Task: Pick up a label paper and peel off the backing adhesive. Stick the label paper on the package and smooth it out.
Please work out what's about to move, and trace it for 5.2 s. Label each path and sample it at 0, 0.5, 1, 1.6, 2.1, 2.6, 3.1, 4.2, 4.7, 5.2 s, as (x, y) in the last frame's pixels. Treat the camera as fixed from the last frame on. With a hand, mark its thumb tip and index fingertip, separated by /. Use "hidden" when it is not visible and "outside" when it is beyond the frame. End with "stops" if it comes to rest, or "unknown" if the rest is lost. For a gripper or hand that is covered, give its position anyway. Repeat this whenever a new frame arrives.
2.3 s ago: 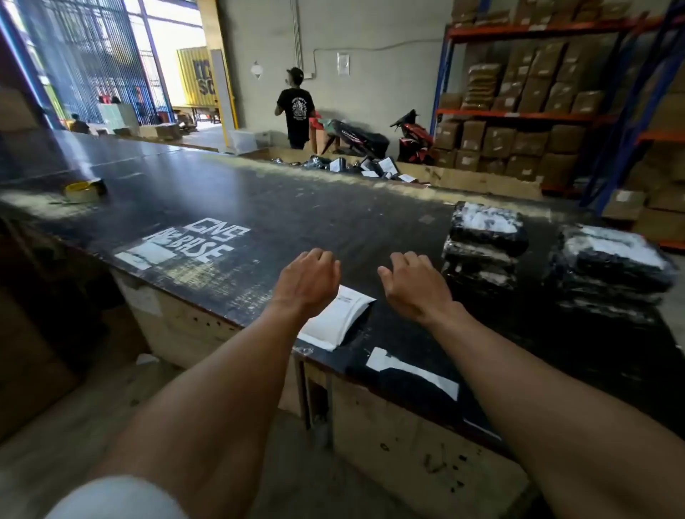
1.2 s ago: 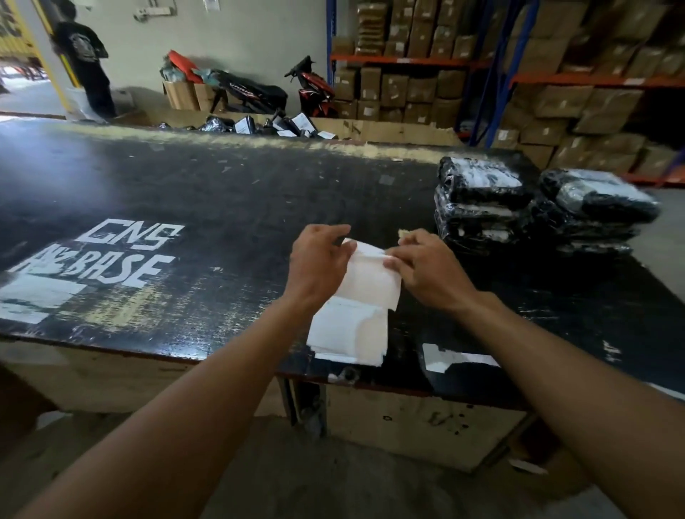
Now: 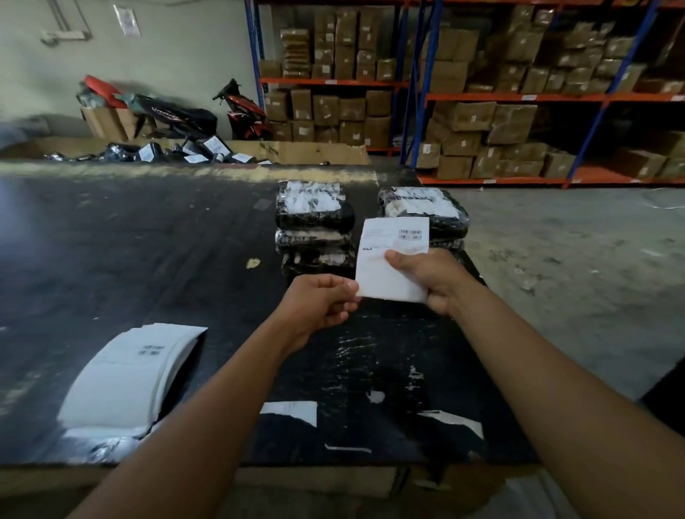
white barcode label: (392, 259) (398, 258) (399, 258) (397, 290) (372, 306) (352, 267) (360, 267) (282, 243) (247, 200) (236, 227)
white label backing sheet: hidden hidden hidden hidden (368, 310) (344, 263) (351, 267) (200, 259) (167, 269) (220, 276)
left hand: (357, 285)/(359, 289) (359, 292)/(364, 292) (361, 285)/(367, 288) (367, 273)/(372, 278) (372, 268)/(376, 276) (364, 284)/(368, 283) (371, 260)/(365, 268) (148, 264)/(146, 270) (144, 272)/(147, 273) (179, 271)/(176, 280)
right hand: (383, 257)/(386, 252) (390, 257)/(391, 254) (391, 254)/(391, 253) (378, 274)/(396, 286) (377, 260)/(371, 269) (400, 262)/(390, 265) (406, 269)/(385, 264) (325, 233)/(339, 218) (300, 202)/(290, 188) (282, 219)/(276, 210)

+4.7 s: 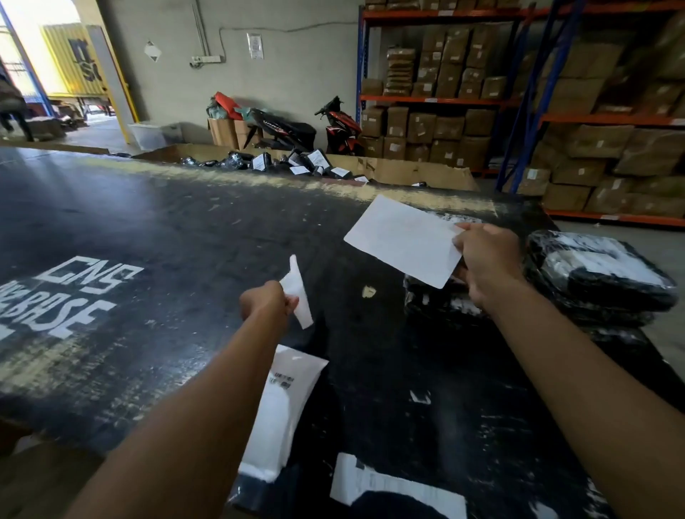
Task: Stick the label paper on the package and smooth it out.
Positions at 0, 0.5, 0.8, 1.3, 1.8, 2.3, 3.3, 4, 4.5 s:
white barcode label: (405, 239) (382, 264) (382, 240) (424, 193) (565, 218) (643, 216) (601, 242) (600, 257) (610, 253)
white label backing sheet: (298, 292) (339, 304) stops
left hand: (277, 292)/(277, 293) (302, 293)/(297, 301) (346, 219)/(351, 241) (417, 182)/(408, 179) (553, 196)/(560, 185) (613, 213)/(616, 206) (576, 226)/(550, 218) (577, 242)/(556, 236) (589, 256)/(567, 234)
right hand: (457, 245)/(450, 229) (428, 259)/(422, 249) (401, 219)/(398, 217) (419, 243)/(420, 236) (631, 197)/(609, 217) (671, 211)/(680, 212) (618, 238)/(639, 232) (616, 255)/(638, 246) (628, 263)/(637, 245)

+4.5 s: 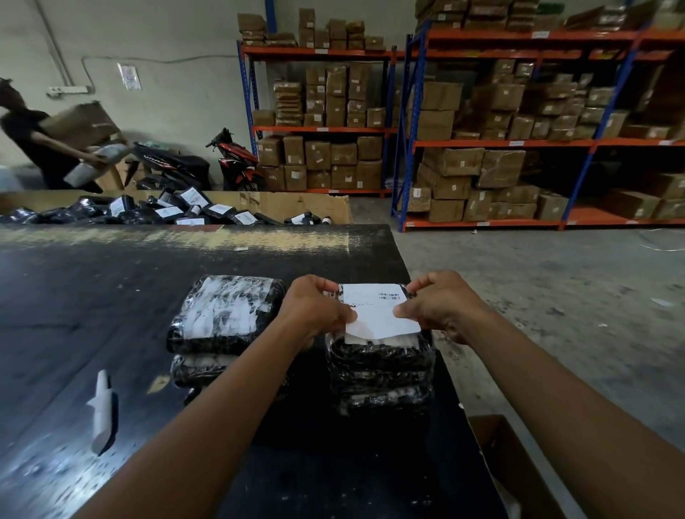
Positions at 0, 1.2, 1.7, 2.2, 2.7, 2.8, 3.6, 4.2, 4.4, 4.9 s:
left hand: (354, 318)/(339, 293) (364, 313)/(375, 293) (357, 320)/(369, 302) (357, 316)/(368, 301) stops
right hand: (395, 318)/(404, 296) (412, 283)/(399, 271) (406, 288)/(389, 282) (384, 282)/(371, 276) (423, 286)/(411, 284) (412, 284)/(404, 277) (396, 303)/(381, 295) (413, 360)/(402, 330) (407, 347)/(403, 313) (386, 360)/(383, 324)

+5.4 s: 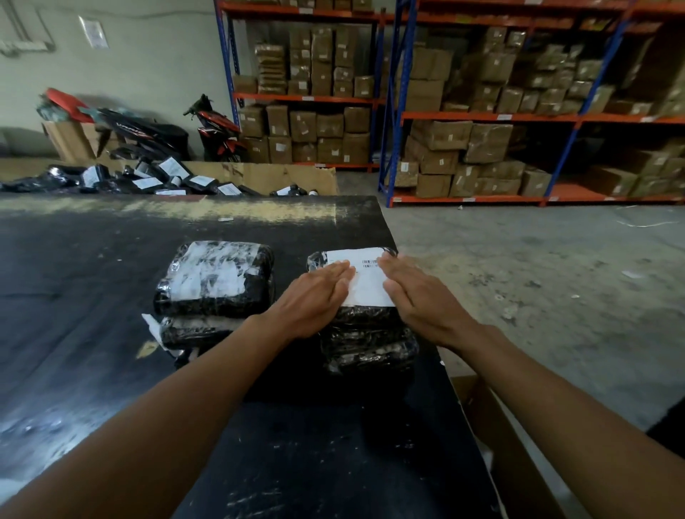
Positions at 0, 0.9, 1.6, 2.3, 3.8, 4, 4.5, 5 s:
left hand: (347, 277)/(353, 260) (340, 329)/(352, 295) (350, 283)/(360, 256) (327, 283)/(341, 274) (326, 248)/(310, 271) (348, 268)/(313, 245) (343, 273)/(335, 261) (345, 274)/(311, 241)
right hand: (385, 280)/(379, 255) (389, 289)/(378, 267) (389, 288)/(377, 266) (389, 290)/(378, 269) (388, 288)/(375, 269) (385, 282)/(375, 265) (375, 276)/(384, 268) (383, 274)/(386, 262)

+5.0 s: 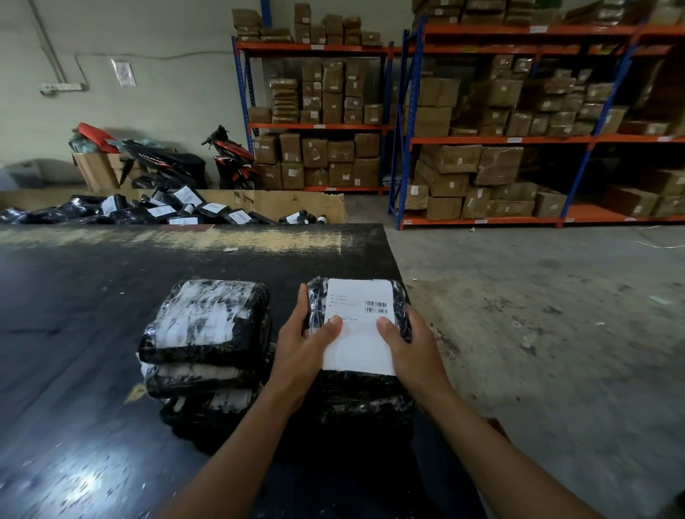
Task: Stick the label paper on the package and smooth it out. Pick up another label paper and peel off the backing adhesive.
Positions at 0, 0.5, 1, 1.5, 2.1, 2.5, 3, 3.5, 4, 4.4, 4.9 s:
white barcode label: (359, 325) (363, 314) (361, 370) outside outside outside outside stops
black plastic-wrapped package: (359, 332) (363, 321) (361, 385) outside outside outside outside stops
white barcode label: hidden hidden outside outside outside outside outside outside outside outside (62, 501)
left hand: (339, 319)/(305, 282) (343, 313)/(302, 278) (336, 374)/(317, 344) outside outside outside outside outside outside outside outside
right hand: (380, 318)/(384, 303) (386, 311)/(399, 291) (396, 371)/(392, 354) outside outside outside outside outside outside outside outside

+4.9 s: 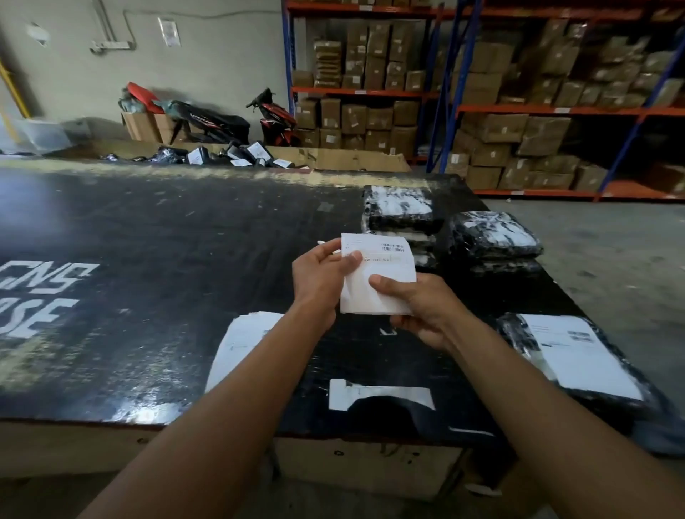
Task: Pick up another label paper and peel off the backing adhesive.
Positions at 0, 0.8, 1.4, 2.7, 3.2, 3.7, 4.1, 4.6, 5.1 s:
white barcode label: (378, 274) (433, 257) (433, 256) (389, 293) (384, 294) (382, 277) (384, 283) (386, 271) (387, 266)
white label backing sheet: hidden hidden hidden (396, 296) (392, 296) (385, 273) (387, 282) (360, 273) (299, 263)
left hand: (360, 255)/(347, 242) (408, 280)/(412, 281) (407, 274)/(411, 275) (403, 256)/(415, 262) (406, 261)/(416, 267) (384, 278)/(386, 276) (393, 271)/(391, 276) (340, 268)/(340, 272) (253, 269)/(253, 271)
right hand: (370, 281)/(375, 278) (434, 247)/(437, 250) (429, 247)/(434, 249) (415, 257)/(407, 254) (413, 254)/(408, 262) (422, 262)/(412, 264) (428, 270)/(417, 266) (445, 269)/(431, 265) (442, 262)/(430, 257)

